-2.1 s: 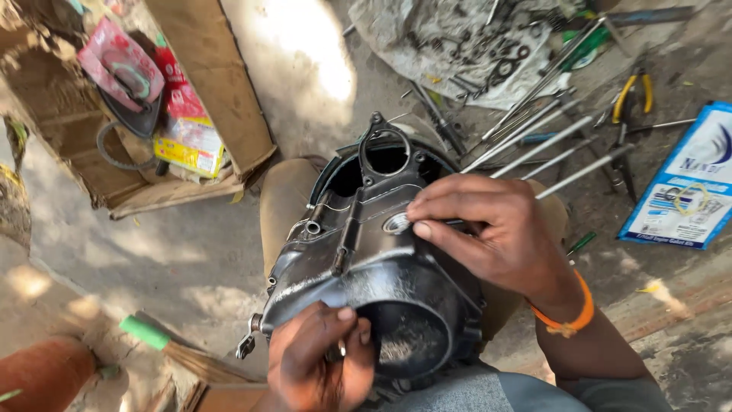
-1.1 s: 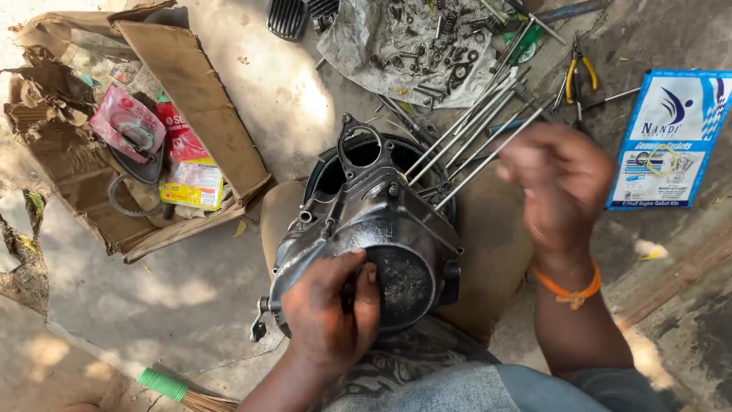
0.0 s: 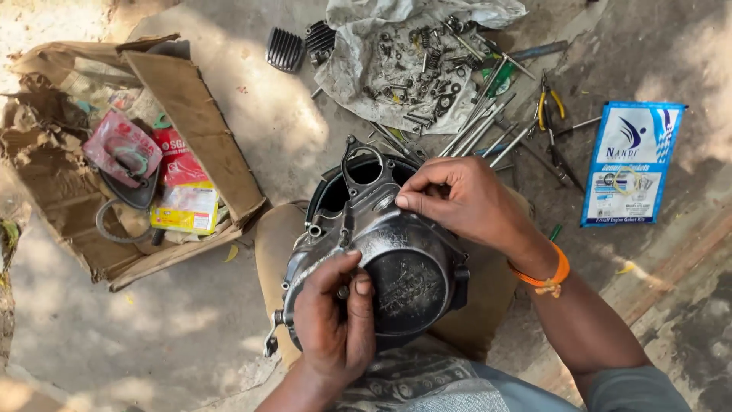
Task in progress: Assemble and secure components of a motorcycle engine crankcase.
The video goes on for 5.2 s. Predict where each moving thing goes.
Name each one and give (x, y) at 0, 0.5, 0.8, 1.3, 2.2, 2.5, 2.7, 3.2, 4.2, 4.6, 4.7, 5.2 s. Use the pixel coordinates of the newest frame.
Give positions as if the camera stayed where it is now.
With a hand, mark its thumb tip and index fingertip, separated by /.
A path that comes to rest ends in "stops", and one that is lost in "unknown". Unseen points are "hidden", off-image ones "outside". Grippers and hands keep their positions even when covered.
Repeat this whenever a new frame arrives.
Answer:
bunch of steel bolts: (342, 294) (337, 300) (330, 303) (344, 293) (349, 277) (353, 278) (360, 273) (352, 283) (250, 325) (268, 325) (269, 325) (281, 326)
short steel bolt: hidden hidden hidden hidden hidden hidden hidden hidden (368, 323) (298, 319) stops
left hand: (360, 280)/(348, 258) (354, 284)/(340, 262) (348, 288)/(334, 266) (360, 276)/(347, 254) (362, 264)/(347, 245) (364, 262)/(350, 244) (372, 257)/(360, 238) (339, 266)/(328, 242) (266, 318)/(257, 304) (278, 316)/(274, 306) (278, 316)/(275, 307) (286, 319)/(283, 308)
right hand: (402, 198)/(404, 192) (396, 204)/(402, 198) (396, 205)/(399, 200) (412, 198)/(406, 194) (451, 197)/(431, 172) (450, 194)/(431, 170) (448, 189)/(437, 182) (461, 175)/(450, 175) (378, 311)/(369, 301) (317, 324)/(304, 317) (319, 330)/(306, 321) (316, 332)/(311, 325)

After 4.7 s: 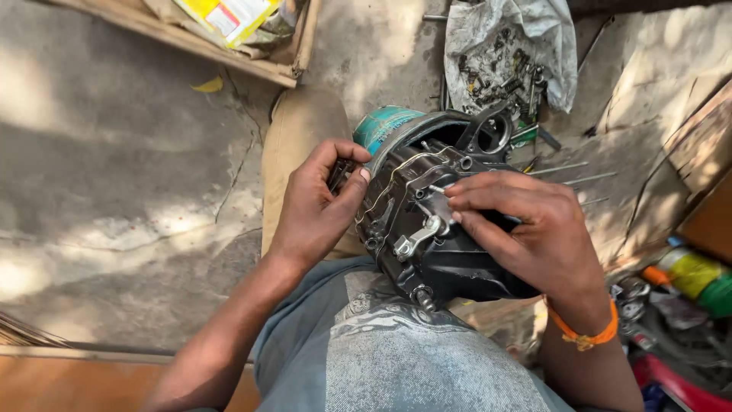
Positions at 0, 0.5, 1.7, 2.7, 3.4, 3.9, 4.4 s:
bunch of steel bolts: (340, 175) (341, 186) (338, 183) (428, 276) (486, 286) (549, 265) (506, 263)
short steel bolt: (439, 190) (431, 194) (425, 202) hidden hidden hidden hidden
left hand: (367, 173)/(365, 161) (362, 182)/(362, 168) (356, 185)/(356, 168) (435, 286)/(446, 242) (498, 315)/(482, 249) (554, 326)/(551, 250) (535, 275)/(560, 261)
right hand: (470, 213)/(461, 197) (472, 213)/(444, 203) (435, 209)/(424, 187) (541, 280)/(552, 281) (468, 302)/(494, 270) (555, 270)/(566, 256) (498, 269)/(502, 254)

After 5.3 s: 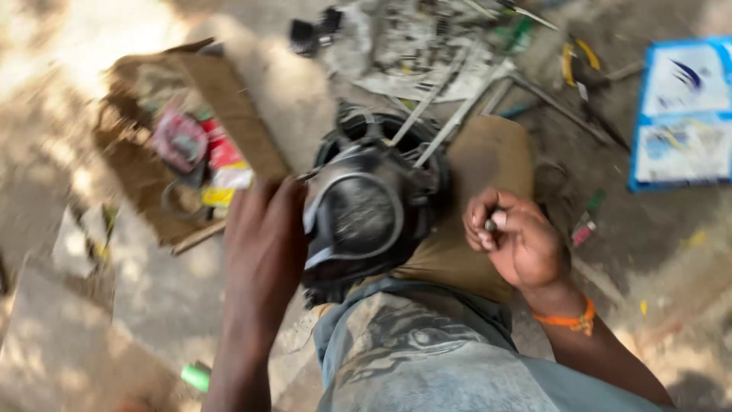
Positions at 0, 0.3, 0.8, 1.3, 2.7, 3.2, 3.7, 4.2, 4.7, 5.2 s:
bunch of steel bolts: (491, 223) (513, 214) (488, 208) (481, 206) (439, 187) (427, 207) (424, 205) (505, 199) (598, 200) (497, 183)
left hand: (308, 218)/(307, 197) (311, 181)/(304, 162) (253, 199)/(264, 182) (401, 220)/(405, 202) (420, 196)/(387, 179) unknown
right hand: (502, 219)/(484, 224) (516, 207)/(503, 216) (490, 199)/(482, 209) (483, 195)/(479, 205) (454, 181)/(441, 182) (429, 201)/(416, 211) (428, 199)/(419, 209) (502, 187)/(494, 197) (621, 175)/(599, 178) (487, 186)/(487, 190)

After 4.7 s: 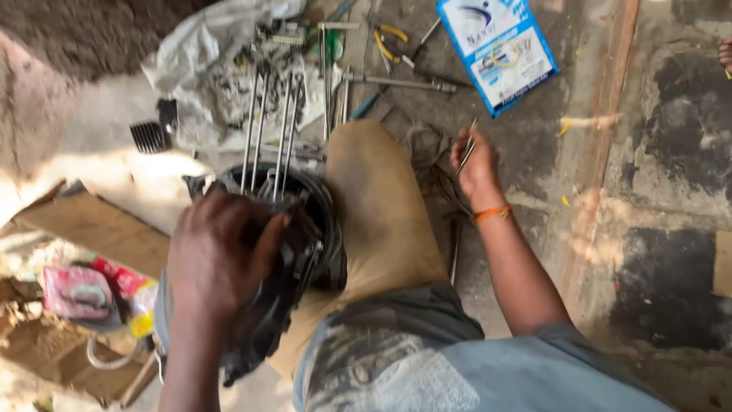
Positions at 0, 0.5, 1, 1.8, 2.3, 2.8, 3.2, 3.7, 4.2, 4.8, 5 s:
dirty brown rag: (432, 154) (432, 154) (506, 179) (515, 185) stops
bunch of steel bolts: (467, 151) (417, 175) (477, 186) stops
long steel bolt: hidden hidden hidden hidden (438, 172) (351, 172) (223, 266) (166, 348) (215, 317) stops
left hand: (280, 218)/(263, 221) (293, 273)/(289, 249) (213, 326)/(206, 313) (318, 254)/(308, 253) (318, 254)/(304, 253) (308, 286)/(290, 277) (324, 290)/(311, 267) (357, 293)/(358, 289) (327, 304)/(312, 290) (313, 317)/(299, 297) (324, 315)/(320, 290)
right hand: (478, 124)/(465, 134) (408, 186)/(411, 189) (458, 183)/(476, 159) (424, 180)/(423, 172) (439, 168)/(443, 163) (371, 163)/(370, 146) (243, 251)/(230, 242) (186, 347)/(170, 342) (219, 312)/(219, 305) (314, 204)/(313, 195) (374, 168)/(375, 161)

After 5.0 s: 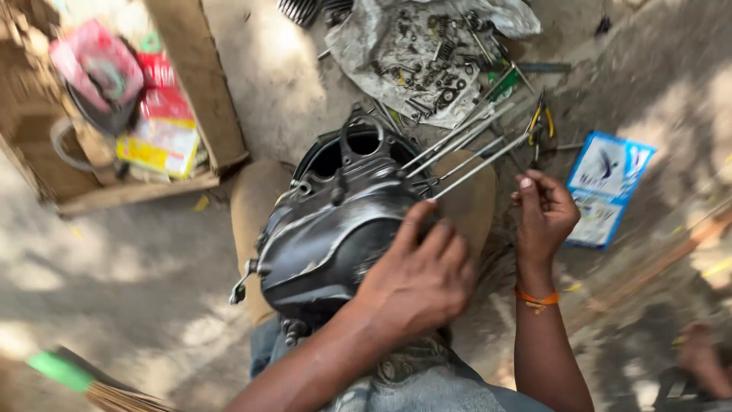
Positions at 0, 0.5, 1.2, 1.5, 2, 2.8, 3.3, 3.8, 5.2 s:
black-handled T socket wrench: (556, 149) (556, 149) (556, 149) (556, 149) (556, 149) (556, 149) (545, 172) (531, 217) outside
left hand: (450, 279)/(457, 255) (489, 248)/(487, 238) (432, 262)/(435, 252) (345, 229)/(346, 228) (348, 210)/(340, 208) (418, 240)/(419, 244) (368, 219)/(360, 224) (456, 220)/(459, 218) (557, 323)/(585, 283)
right hand: (527, 179)/(529, 173) (481, 257)/(504, 251) (482, 263)/(488, 265) (511, 284)/(513, 292) (505, 266)/(528, 255) (513, 198)/(526, 197) (516, 170)/(527, 167) (520, 239)/(514, 249) outside

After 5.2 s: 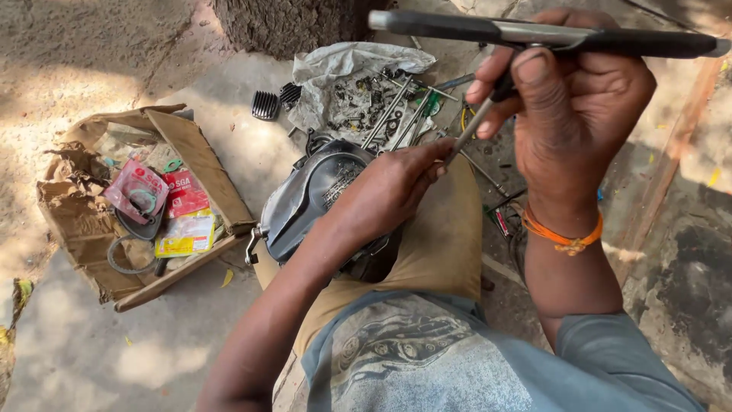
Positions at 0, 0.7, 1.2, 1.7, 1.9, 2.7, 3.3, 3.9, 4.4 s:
black-handled T socket wrench: (489, 103) (445, 108) (448, 103) (473, 92) (459, 88) (525, 170) (486, 232) (486, 246) (483, 239)
left hand: (445, 173)/(456, 142) (419, 183)/(421, 174) (421, 181)/(423, 169) (337, 153)/(337, 126) (324, 168)/(330, 149) (317, 173)/(306, 148) (380, 214)/(352, 144) (385, 217)/(357, 145) (384, 218)/(358, 146)
right hand: (531, 61)/(524, 38) (459, 111)/(445, 83) (466, 99)/(452, 90) (536, 71)/(531, 35) (509, 65)/(509, 25) (532, 148)/(516, 152) (500, 262)/(488, 266) (502, 259)/(494, 243) (493, 266)/(485, 258)

